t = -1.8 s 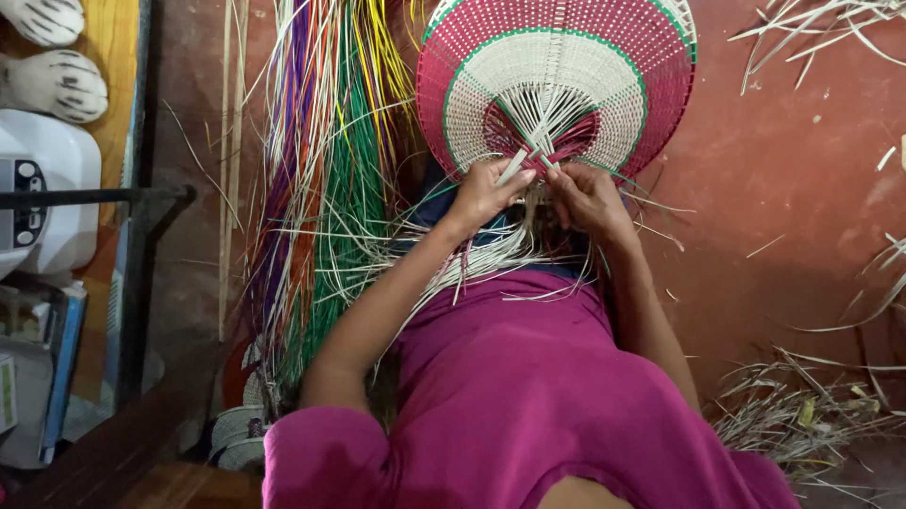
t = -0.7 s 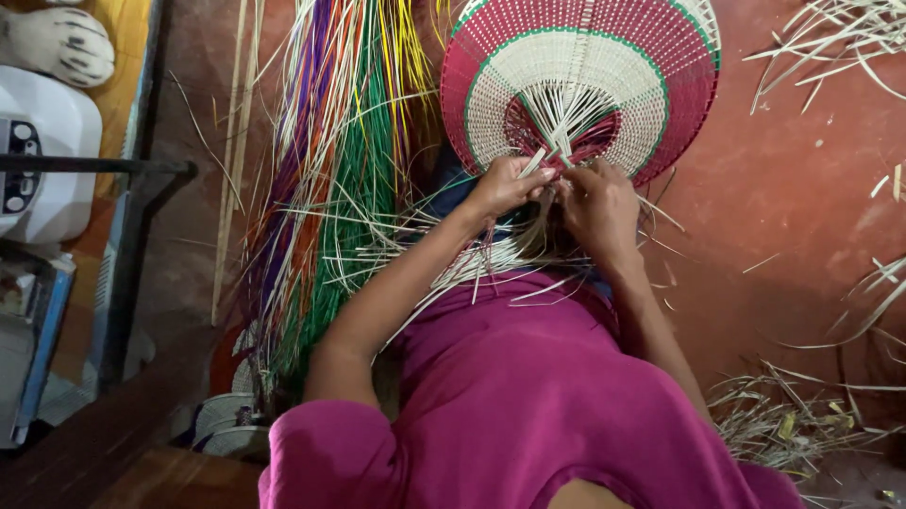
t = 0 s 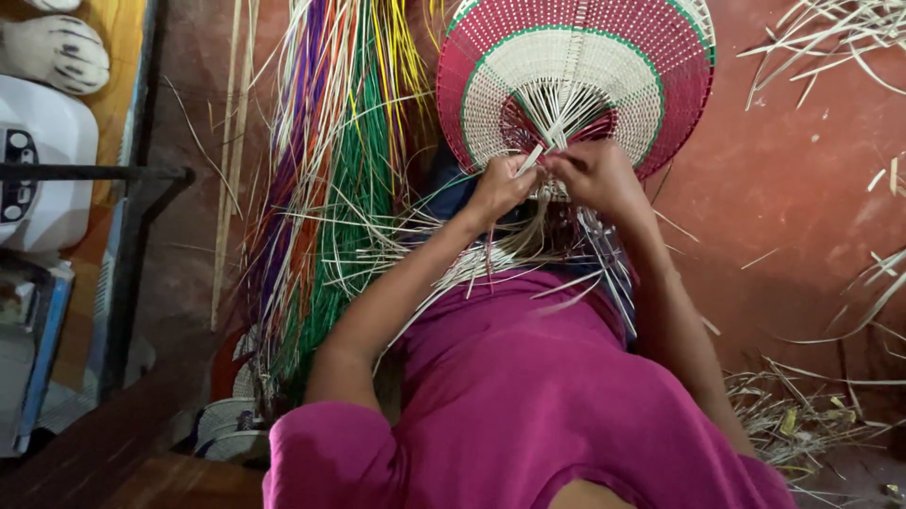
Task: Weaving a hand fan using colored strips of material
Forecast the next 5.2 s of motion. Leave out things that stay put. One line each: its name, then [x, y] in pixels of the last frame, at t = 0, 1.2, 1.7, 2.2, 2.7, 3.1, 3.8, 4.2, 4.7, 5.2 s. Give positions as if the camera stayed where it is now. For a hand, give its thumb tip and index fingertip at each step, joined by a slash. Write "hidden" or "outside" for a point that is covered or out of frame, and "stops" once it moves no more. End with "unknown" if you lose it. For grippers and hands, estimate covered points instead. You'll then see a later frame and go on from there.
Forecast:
pink, cream and green woven hand fan: [573, 71] [572, 74] [575, 74] [572, 75] [571, 70] [570, 68] [568, 67] [577, 69] [576, 58] [598, 26]
left hand: [546, 166]/[543, 181] [549, 148]/[541, 166] [560, 160]/[545, 177] [548, 180]/[534, 189] [556, 144]/[548, 179] [557, 164]/[538, 183] [552, 171]/[543, 191] [537, 198]/[540, 187] [555, 157]/[556, 157] [569, 131]/[572, 124]
right hand: [544, 166]/[561, 176] [549, 204]/[565, 216] [558, 184]/[563, 189] [549, 178]/[549, 196] [574, 160]/[573, 177] [571, 179]/[575, 180] [519, 237]/[526, 245] [547, 167]/[543, 150] [677, 276]/[617, 258] [707, 119]/[722, 81]

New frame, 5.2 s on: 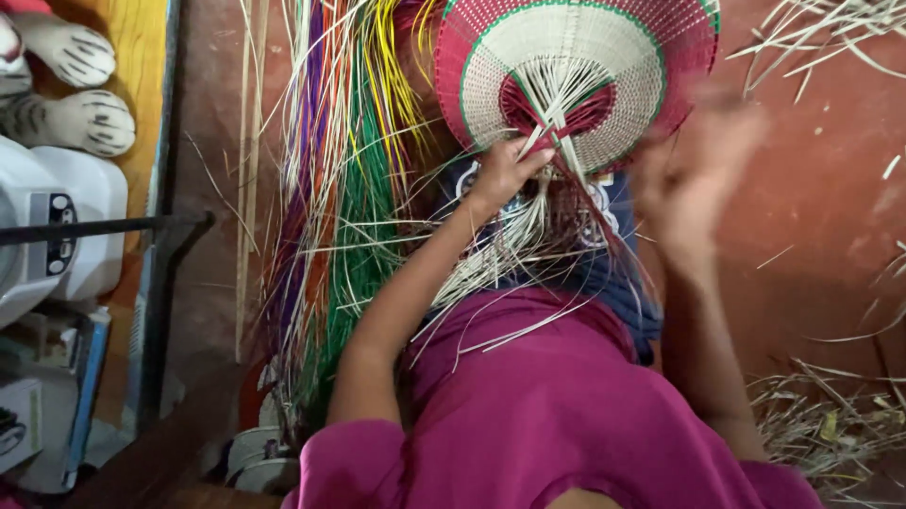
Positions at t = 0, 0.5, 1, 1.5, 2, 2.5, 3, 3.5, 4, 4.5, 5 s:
pink, cream and green woven hand fan: [569, 54] [586, 28] outside outside outside outside outside outside outside outside outside
left hand: [553, 153]/[556, 145] [560, 131]/[560, 130] [562, 43]/[567, 29] [558, 54]/[563, 44] [544, 56]/[531, 91] [535, 63]/[541, 73] [532, 77]/[527, 85] [531, 77]/[528, 84] [530, 81]/[529, 88] [530, 91]/[532, 90] [532, 59]/[533, 72]
right hand: [671, 134]/[677, 99] [592, 122]/[598, 117] [562, 52]/[564, 53] [560, 67]/[569, 66] [557, 71]/[571, 88] [553, 85]/[566, 81] [542, 69]/[557, 86] [544, 74]/[559, 90] [542, 77]/[556, 92] [545, 89]/[558, 105] [548, 77]/[555, 90]

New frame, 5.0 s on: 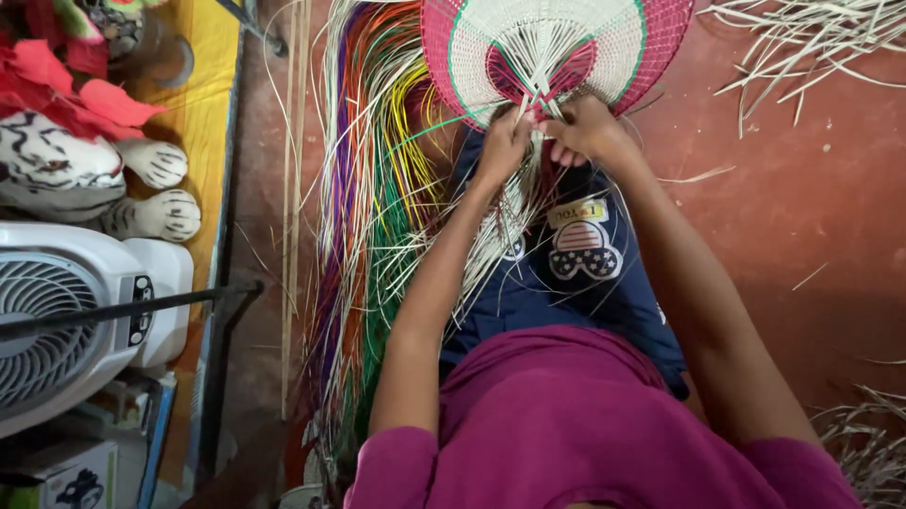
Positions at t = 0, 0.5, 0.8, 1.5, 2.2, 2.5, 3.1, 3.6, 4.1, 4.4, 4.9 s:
left hand: [528, 115]/[531, 125] [524, 122]/[524, 137] [514, 130]/[522, 140] [520, 123]/[523, 118] [496, 173]/[502, 180] [523, 154]/[512, 94] [499, 81]/[483, 94] [514, 118]/[520, 119] [510, 132]/[516, 127] [509, 137]/[514, 134] [512, 142]/[511, 140]
right hand: [544, 128]/[552, 138] [529, 132]/[541, 124] [534, 135]/[549, 127] [534, 111]/[546, 123] [529, 109]/[538, 129] [514, 112]/[535, 128] [539, 98]/[565, 136] [540, 95]/[564, 131] [527, 111]/[556, 132] [526, 110]/[543, 126] [522, 122]/[553, 133]

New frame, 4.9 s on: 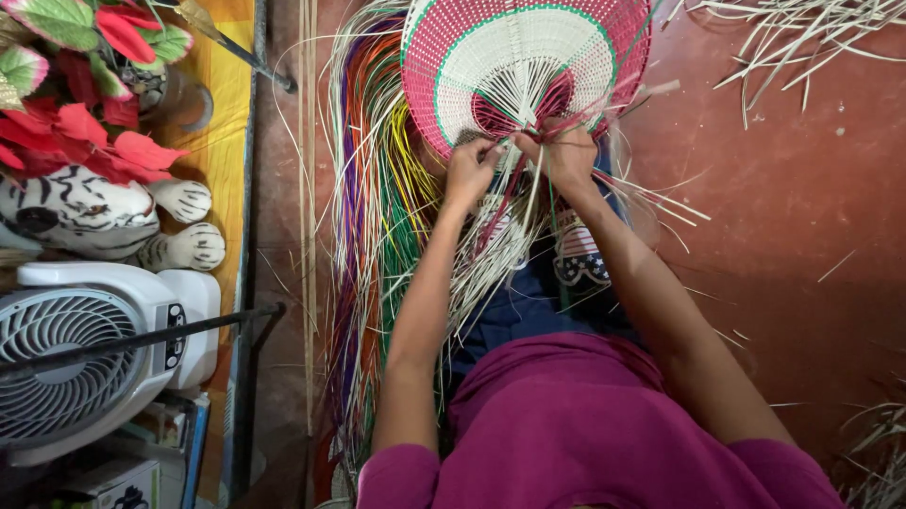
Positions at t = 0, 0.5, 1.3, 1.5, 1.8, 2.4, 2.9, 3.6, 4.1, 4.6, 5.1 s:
left hand: [505, 159]/[505, 156] [520, 159]/[517, 163] [576, 179]/[595, 163] [517, 157]/[530, 125] [488, 180]/[492, 178] [524, 156]/[511, 120] [539, 152]/[507, 151] [505, 155]/[502, 151] [531, 176]/[516, 185] [500, 194]/[498, 195] [534, 171]/[510, 144]
right hand: [513, 139]/[544, 147] [523, 131]/[544, 133] [542, 141]/[543, 143] [541, 152]/[533, 148] [543, 150]/[539, 148] [541, 149]/[541, 146] [529, 146]/[546, 155] [531, 156]/[541, 157] [531, 150]/[541, 159] [536, 147]/[543, 155] [532, 142]/[544, 156]

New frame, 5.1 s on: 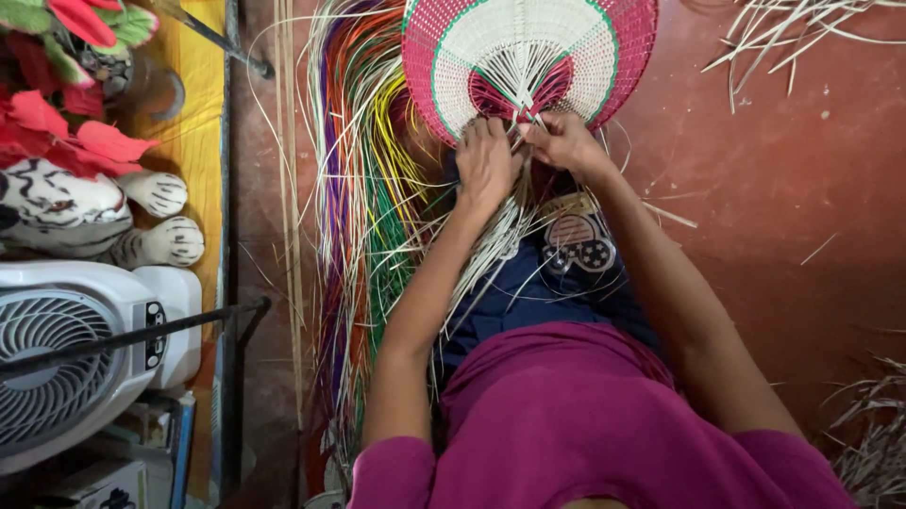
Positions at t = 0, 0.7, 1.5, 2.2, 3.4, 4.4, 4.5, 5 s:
pink, cream and green woven hand fan: [528, 35] [526, 47] [516, 55] [507, 60] [518, 66] [514, 57] [515, 60] [524, 68]
left hand: [522, 158]/[497, 130] [511, 181]/[512, 168] [512, 143]/[512, 152] [508, 159]/[511, 161] [517, 169]/[514, 174] [519, 167]/[516, 177] [522, 163]/[517, 171] [521, 171]/[517, 175]
right hand: [519, 128]/[532, 142] [528, 144]/[540, 155] [523, 150]/[538, 158] [516, 153]/[531, 163] [528, 158]/[547, 171] [534, 152]/[547, 159] [534, 149]/[546, 158] [539, 165]/[551, 175]

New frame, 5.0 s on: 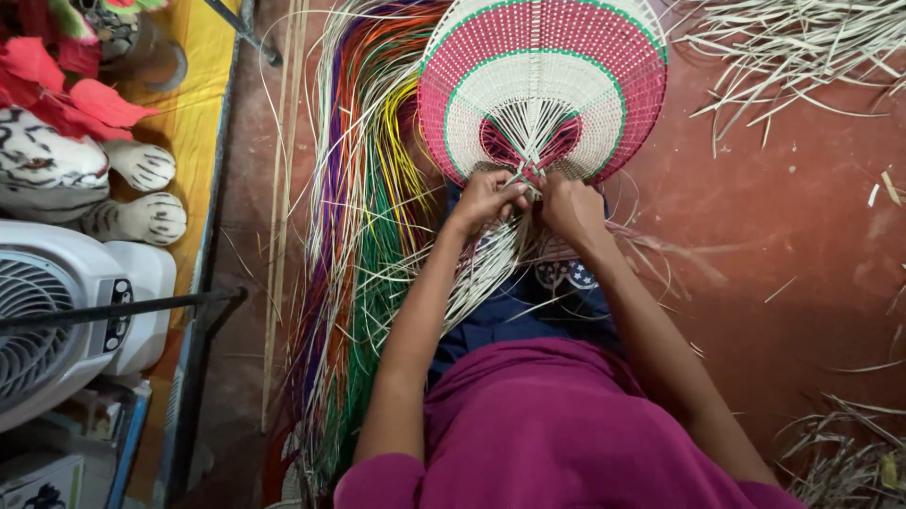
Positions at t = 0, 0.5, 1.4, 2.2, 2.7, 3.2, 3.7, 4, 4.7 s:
right hand: [542, 183]/[551, 194] [539, 184]/[537, 179] [533, 199]/[540, 197] [527, 175]/[540, 178] [548, 199]/[555, 208] [502, 148]/[481, 160] [540, 183]/[537, 180] [546, 195]/[547, 192] [551, 138]/[541, 148]

